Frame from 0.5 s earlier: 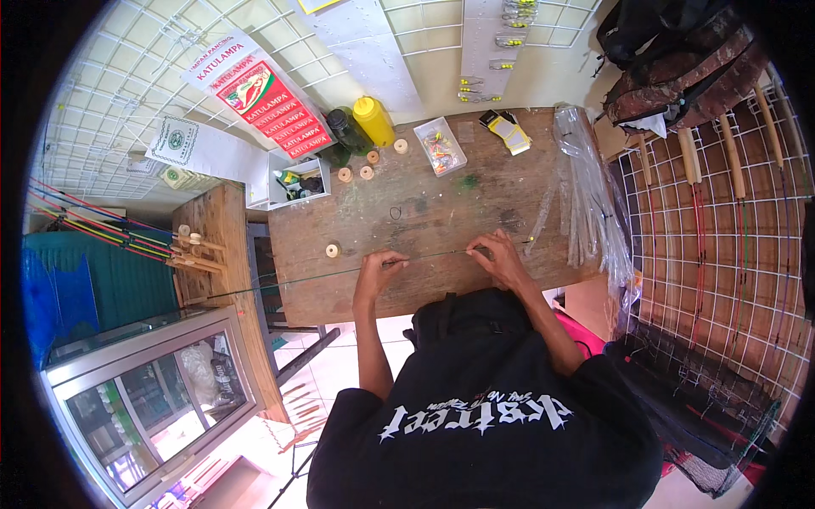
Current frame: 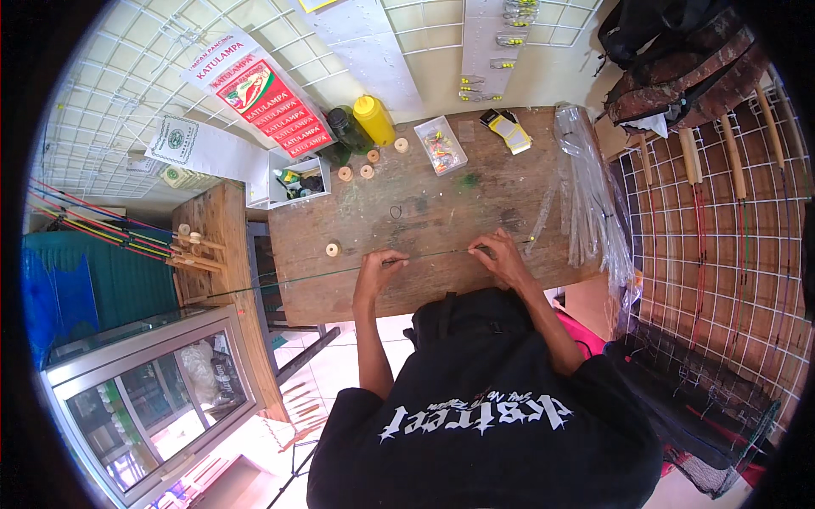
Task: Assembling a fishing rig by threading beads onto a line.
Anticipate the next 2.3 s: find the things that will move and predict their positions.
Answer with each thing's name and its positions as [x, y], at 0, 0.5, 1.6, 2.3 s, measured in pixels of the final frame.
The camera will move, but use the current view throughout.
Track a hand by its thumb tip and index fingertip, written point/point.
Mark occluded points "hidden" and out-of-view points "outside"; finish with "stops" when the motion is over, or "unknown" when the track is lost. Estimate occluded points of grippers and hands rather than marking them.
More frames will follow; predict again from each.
left hand: [404, 265]/[404, 256] [403, 265]/[403, 256] [445, 246]/[438, 253] [450, 238]/[440, 238]
right hand: [474, 253]/[475, 248] [468, 252]/[469, 247] [457, 252]/[458, 247] [458, 253]/[458, 245]

